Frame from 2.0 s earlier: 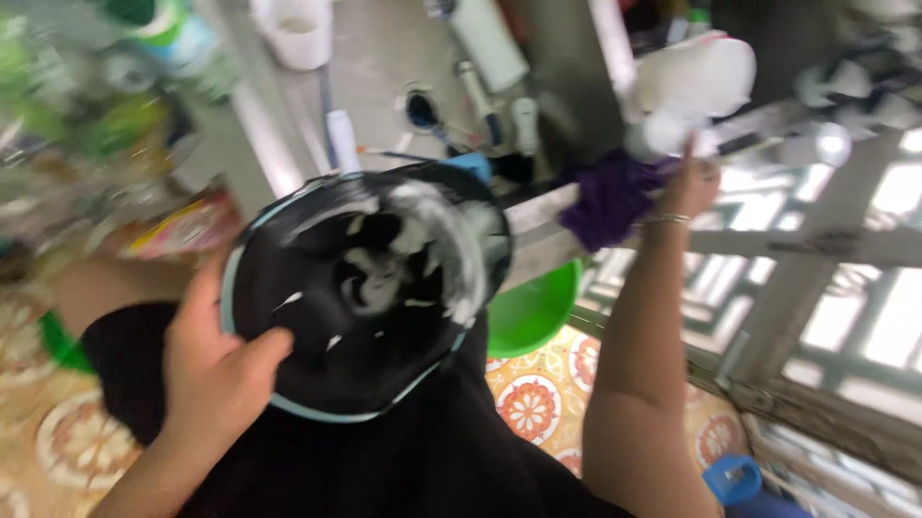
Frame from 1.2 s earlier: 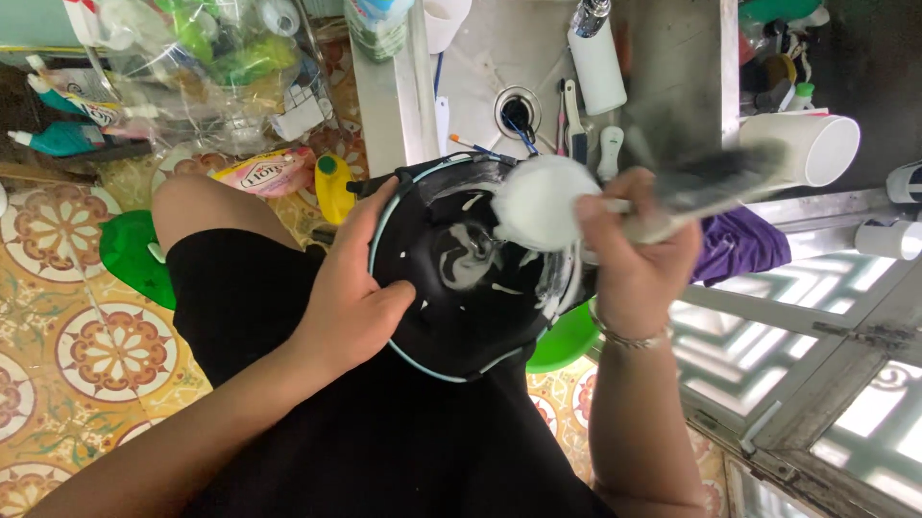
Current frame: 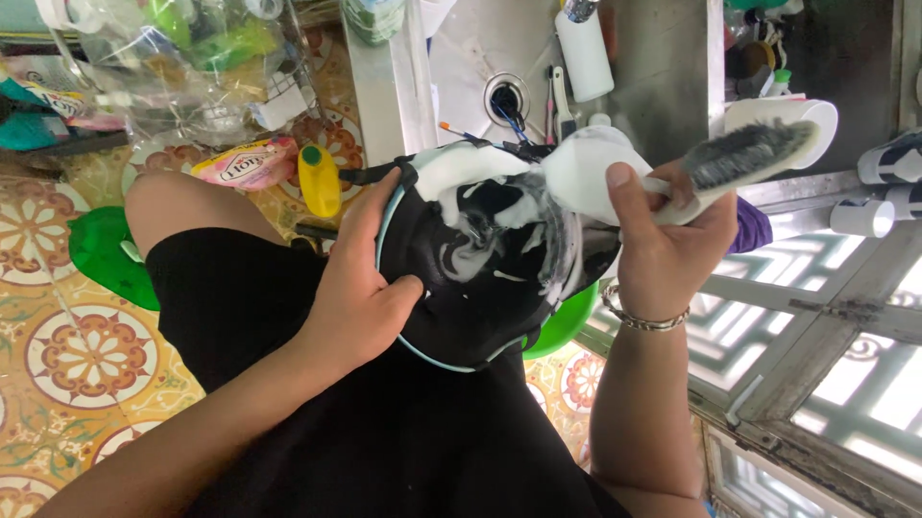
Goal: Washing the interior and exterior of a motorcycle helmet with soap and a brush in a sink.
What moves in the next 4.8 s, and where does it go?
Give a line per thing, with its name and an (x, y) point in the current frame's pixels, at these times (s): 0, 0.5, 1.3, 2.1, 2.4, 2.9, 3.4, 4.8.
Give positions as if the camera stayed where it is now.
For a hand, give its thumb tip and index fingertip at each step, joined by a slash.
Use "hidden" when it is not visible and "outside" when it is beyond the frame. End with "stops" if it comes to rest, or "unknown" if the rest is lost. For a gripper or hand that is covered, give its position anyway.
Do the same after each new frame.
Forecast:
black helmet with light blue trim: (483, 255) (490, 243) (511, 211) (488, 216) (487, 215) (494, 215) (495, 221) (507, 218)
clear plastic measuring cup: (595, 173) (628, 246) (578, 312) (493, 223) (467, 197) (461, 219) (474, 197) (576, 303)
cream scrub brush with grey bristles: (735, 165) (748, 248) (691, 313) (603, 190) (564, 158) (551, 190) (562, 174) (661, 318)
left hand: (409, 278)/(394, 172) (411, 269)/(432, 211) (429, 238)/(440, 171) (428, 250)/(408, 144) (424, 253)/(389, 147) (427, 267)/(398, 149) (428, 285)/(408, 158) (408, 292)/(423, 209)
right hand: (620, 170)/(670, 195) (650, 250)/(683, 258) (587, 326)/(630, 306) (499, 230)/(538, 221) (470, 197)/(513, 184) (463, 226)/(496, 203) (469, 204)/(505, 191) (574, 329)/(613, 323)

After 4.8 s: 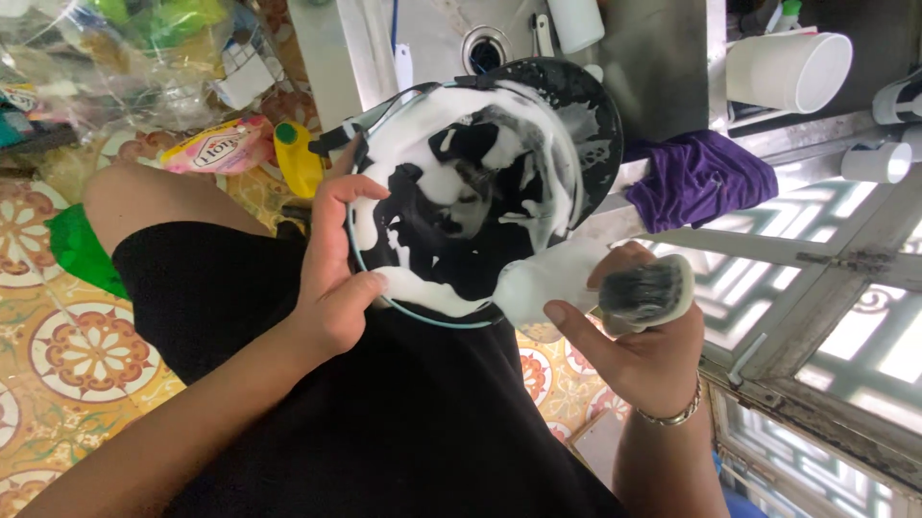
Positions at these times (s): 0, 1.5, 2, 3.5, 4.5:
black helmet with light blue trim: (475, 194) (473, 172) (464, 200) stops
clear plastic measuring cup: (552, 283) (672, 202) (760, 154) (755, 133) (755, 133)
cream scrub brush with grey bristles: (644, 294) (788, 228) (827, 182) (510, 117) (511, 94)
left hand: (373, 282)/(382, 191) (415, 218)/(368, 108) (396, 226)/(362, 119) (388, 223)/(377, 116) (377, 223)/(364, 116)
right hand: (553, 310)/(593, 302) (706, 219)/(716, 228) (772, 172)/(769, 181) (501, 141)/(522, 112) (482, 131)/(503, 110)

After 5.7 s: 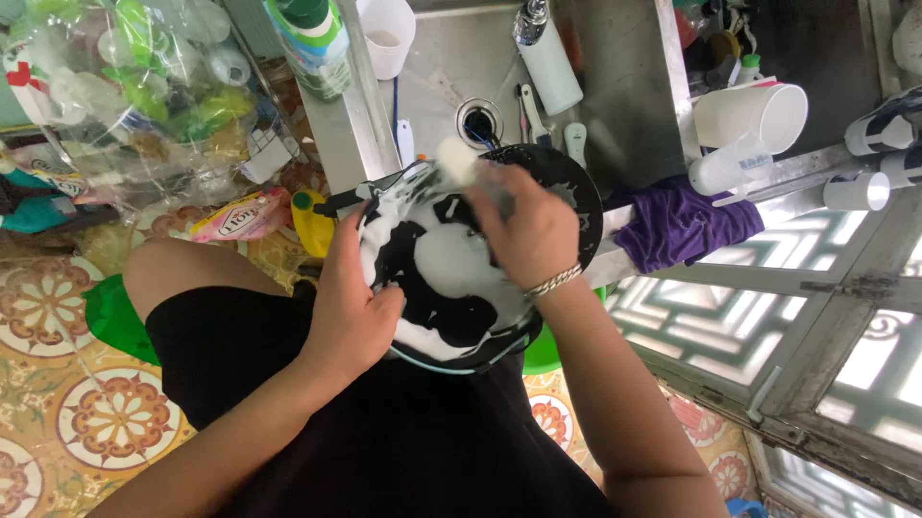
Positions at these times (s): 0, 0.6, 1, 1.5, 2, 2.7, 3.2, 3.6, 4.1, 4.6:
black helmet with light blue trim: (468, 259) (471, 263) (459, 285) (452, 276) (356, 247) (376, 243) (378, 253) (395, 259) (408, 262) (405, 274)
cream scrub brush with grey bristles: (473, 173) (448, 188) (463, 189) (465, 205) (499, 161) (462, 102) stops
thin white toothbrush: hidden hidden hidden hidden hidden hidden hidden hidden (481, 160) (430, 175)
left hand: (386, 286)/(367, 202) (388, 287)/(371, 211) (377, 285)/(355, 188) (370, 275)/(353, 179) (273, 273)/(242, 170) (290, 253)/(274, 160) (292, 263)/(271, 177) (298, 261)/(287, 175) (318, 262)/(339, 165) (303, 271)/(336, 170)
right hand: (456, 203)/(470, 181) (445, 213)/(457, 190) (462, 210)/(463, 181) (474, 215)/(484, 188) (512, 164)/(516, 157) (517, 135)/(522, 135) (519, 131)/(527, 127) (516, 134)/(525, 129) (520, 175)/(517, 152) (457, 187)/(453, 171)

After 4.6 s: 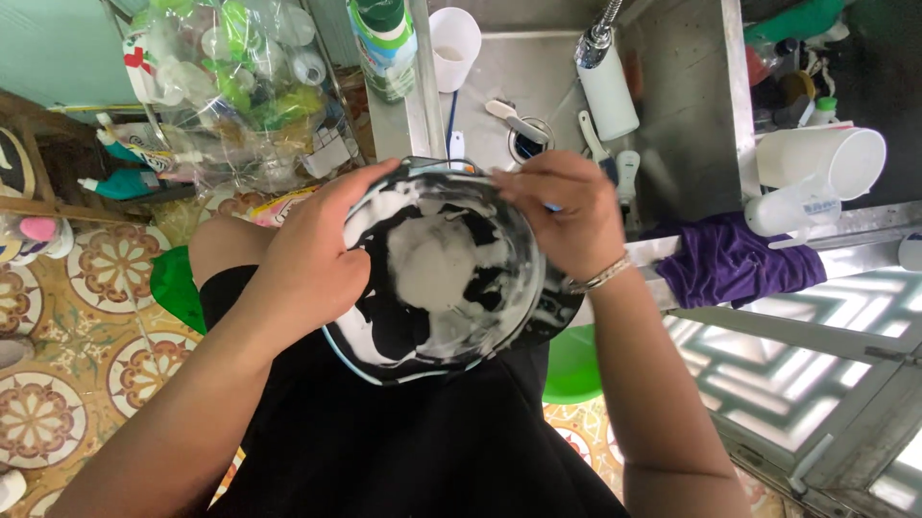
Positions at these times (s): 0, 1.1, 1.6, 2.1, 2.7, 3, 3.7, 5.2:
black helmet with light blue trim: (444, 270) (480, 273) (492, 273) (498, 262) (499, 265) (500, 262) (503, 264) (514, 268)
thin white toothbrush: (481, 178) (486, 215) (487, 219) (473, 241) (490, 218) (493, 209) (479, 233) (457, 264)
left hand: (350, 253)/(394, 163) (390, 283)/(394, 182) (402, 287)/(397, 191) (402, 282)/(397, 190) (407, 281)/(398, 196) (407, 281)/(398, 194) (409, 282)/(401, 196) (412, 282)/(408, 193)
right hand: (506, 194)/(504, 177) (497, 242)/(500, 231) (495, 248)/(495, 240) (482, 261)/(477, 241) (497, 249)/(495, 226) (503, 248)/(496, 230) (492, 257)/(490, 232) (480, 283)/(466, 257)

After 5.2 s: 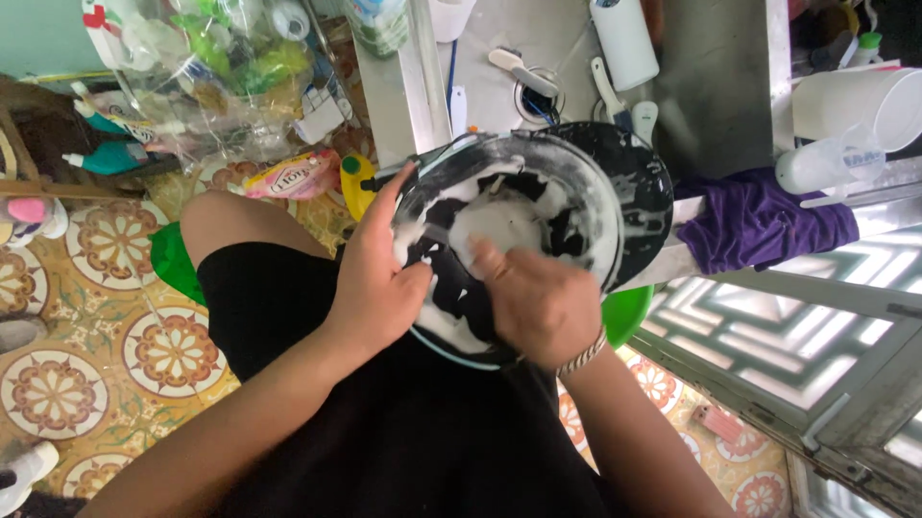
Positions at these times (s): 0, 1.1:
thin white toothbrush: (464, 239) (468, 215)
left hand: (415, 261)/(407, 161) (421, 261)/(423, 152)
right hand: (490, 259)/(474, 231) (490, 222)/(485, 217)

